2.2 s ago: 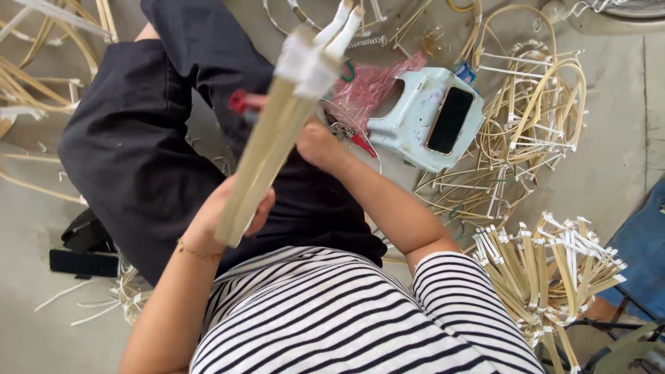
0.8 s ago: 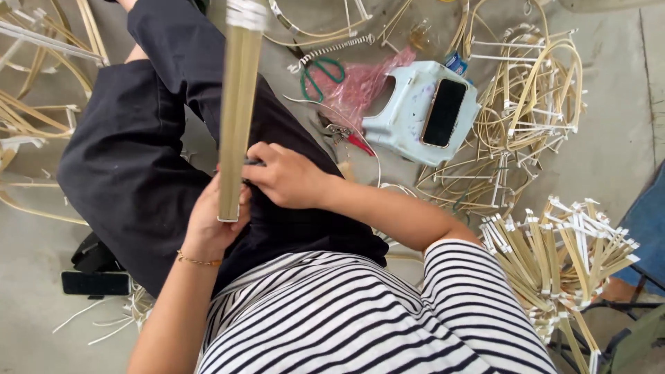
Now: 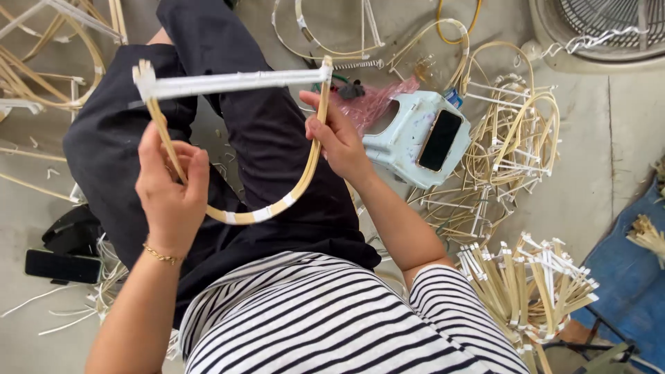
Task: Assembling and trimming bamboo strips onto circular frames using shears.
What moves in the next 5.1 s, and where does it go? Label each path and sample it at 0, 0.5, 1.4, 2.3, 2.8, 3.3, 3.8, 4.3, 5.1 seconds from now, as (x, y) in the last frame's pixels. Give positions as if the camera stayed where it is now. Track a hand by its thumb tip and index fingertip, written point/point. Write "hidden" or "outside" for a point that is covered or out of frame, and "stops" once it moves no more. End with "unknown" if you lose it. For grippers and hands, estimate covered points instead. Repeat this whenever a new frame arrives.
U-shaped bamboo frame with white crossbars: (237, 140) (223, 132) hidden hidden hidden hidden hidden hidden hidden
U-shaped bamboo frame with white crossbars: (324, 26) (324, 26) (347, 55) (243, 85) (240, 105) (288, 188) (289, 160) (288, 158) (296, 112)
left hand: (195, 152)/(166, 123) (171, 112)/(172, 106) (143, 154)/(108, 137) (180, 109)/(180, 87) (161, 109)/(179, 106) (250, 186)/(254, 151) (261, 179)/(253, 149) (253, 170)/(245, 152) (285, 194)/(267, 186)
right hand: (314, 122)/(305, 96) (304, 160)/(308, 121) (337, 99)/(345, 79) (286, 166)/(280, 145) (292, 183)/(295, 154) (329, 166)/(323, 144) (331, 169)/(326, 135) (326, 159)/(323, 135) (388, 94)/(350, 94)

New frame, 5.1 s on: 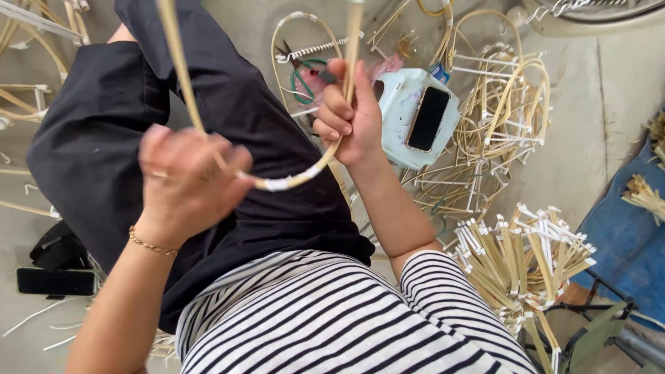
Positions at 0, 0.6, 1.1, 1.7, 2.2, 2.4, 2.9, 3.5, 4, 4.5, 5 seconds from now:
U-shaped bamboo frame with white crossbars: (268, 93) (259, 120) (240, 150) (248, 105) (247, 108) (242, 100) (215, 89) (215, 80) (269, 79) (288, 72) (304, 77)
grey and red sanding pad: (327, 75) (350, 95) (308, 114) (246, 118) (233, 120) (231, 93) (241, 102) (262, 43) (256, 40) (252, 107) (285, 72)
left hand: (261, 182)/(239, 174) (223, 133)/(218, 105) (227, 144)/(237, 127) (224, 154)/(233, 124) (220, 146)/(232, 132) (218, 154)/(233, 131) (217, 152)/(229, 126) (214, 157)/(222, 142) (238, 156)/(246, 140) (256, 154)/(265, 139) (263, 156)/(268, 143)
right hand: (365, 71)/(326, 72) (356, 100)/(356, 79) (300, 115)/(278, 86) (240, 120)/(229, 88) (222, 128)/(218, 93) (224, 100)/(222, 97) (214, 105)/(219, 62) (245, 49)/(237, 19) (255, 81)/(226, 55) (260, 115)/(239, 94) (283, 103)/(258, 81)

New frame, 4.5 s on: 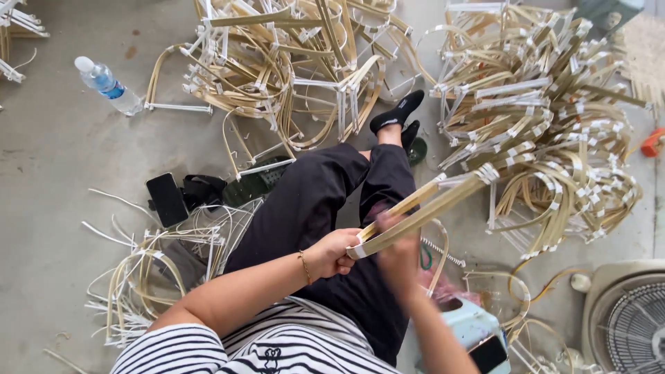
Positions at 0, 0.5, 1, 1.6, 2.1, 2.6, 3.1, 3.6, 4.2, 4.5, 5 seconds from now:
U-shaped bamboo frame with white crossbars: (421, 213) (432, 224) (414, 206) (413, 276) (388, 212) (364, 185) (364, 172) (349, 180) (335, 207) (297, 228) (339, 245)
grey and red sanding pad: (379, 216) (412, 210) (388, 198) (362, 237) (342, 222) (378, 163) (357, 167) (341, 226) (399, 197) (392, 212) (350, 215)
left hand: (360, 246)/(371, 240) (364, 252)/(374, 245) (354, 240)/(362, 232) (336, 248)/(352, 246) (330, 226)/(345, 214) (320, 226)/(337, 215) (321, 217)/(335, 213) (312, 215)/(321, 221) (316, 220)/(330, 223) (321, 216)/(335, 213) (327, 230)/(340, 227)
right hand: (390, 227)/(392, 208) (404, 228)/(404, 207) (393, 219)/(391, 194) (370, 241)/(361, 227) (353, 237)/(350, 214) (371, 186)/(370, 172) (364, 187)/(361, 170) (354, 233)/(343, 217) (382, 190)/(382, 193) (379, 221)/(386, 199) (341, 216)/(364, 188)

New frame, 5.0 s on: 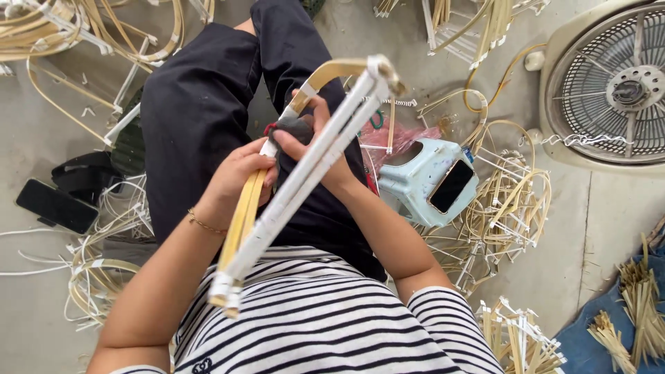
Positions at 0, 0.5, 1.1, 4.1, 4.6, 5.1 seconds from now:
U-shaped bamboo frame with white crossbars: (291, 171) (286, 119) (104, 135) (306, 122) (311, 115) (316, 125)
grey and red sanding pad: (291, 133) (317, 101) (364, 99) (415, 102) stops
left hand: (271, 159)/(286, 150) (269, 157)/(284, 146) (148, 120)/(157, 107) unknown
right hand: (280, 138)/(297, 95) (290, 103)/(311, 72) (332, 103)/(349, 83) (368, 140)/(358, 137) (369, 143)/(360, 139) (364, 157)/(358, 152)

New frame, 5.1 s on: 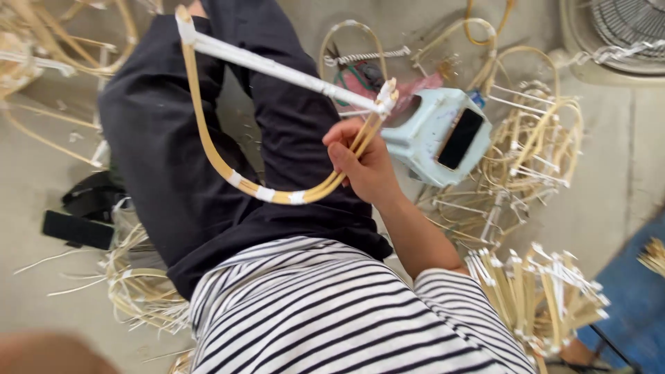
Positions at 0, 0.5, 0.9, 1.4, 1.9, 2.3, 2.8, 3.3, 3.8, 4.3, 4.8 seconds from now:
U-shaped bamboo frame with white crossbars: (275, 125) (209, 181) (217, 244) (242, 254) (194, 164) (252, 200) (261, 245) (255, 249) (195, 200) (226, 217) (247, 257)
red-handled shears: hidden (371, 150) (371, 150) (371, 150) (371, 150) (371, 150) (371, 150) (371, 150) (361, 135) (351, 146) (407, 172)
left hand: (151, 98)/(64, 25) (187, 80)/(205, 85) (249, 145)/(267, 135) (254, 153)/(267, 140) (147, 89)/(157, 67) (175, 233)/(201, 170) (277, 159)/(284, 122) (258, 167)/(264, 146) (236, 144)/(237, 114) (259, 154)/(263, 125) (267, 168)/(276, 146)
right hand: (334, 149)/(329, 144) (309, 250)/(258, 220) (245, 142)/(250, 96) (245, 143)/(254, 112) (320, 169)/(296, 119) (303, 140)/(294, 129) (292, 152)/(286, 129) (274, 150)/(273, 120) (366, 148)/(371, 141) (361, 163)/(364, 152) (412, 198)/(415, 183)

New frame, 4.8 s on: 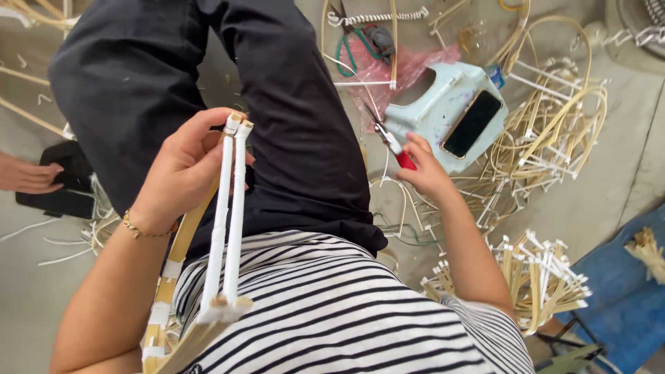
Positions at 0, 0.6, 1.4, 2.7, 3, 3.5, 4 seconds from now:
U-shaped bamboo frame with white crossbars: (208, 249) (220, 276) (235, 280) (200, 111) hidden hidden hidden
U-shaped bamboo frame with white crossbars: (361, 39) (361, 39) (361, 39) (361, 39) (361, 39) (339, 12) outside
red-handled shears: (393, 143) (371, 155) (323, 175) (381, 143) (349, 131) (323, 121) hidden
left hand: (232, 145)/(243, 118) (238, 166)/(251, 134) (249, 172)/(261, 159) (108, 60)/(115, 79) (90, 60)/(100, 67) (44, 56)/(53, 71) outside
right hand: (395, 173)/(401, 156) (360, 204)/(359, 165) (338, 216)/(306, 151) (370, 149)/(381, 130) (346, 129)/(353, 114) (355, 64)/(368, 53) (393, 61)/(402, 40)

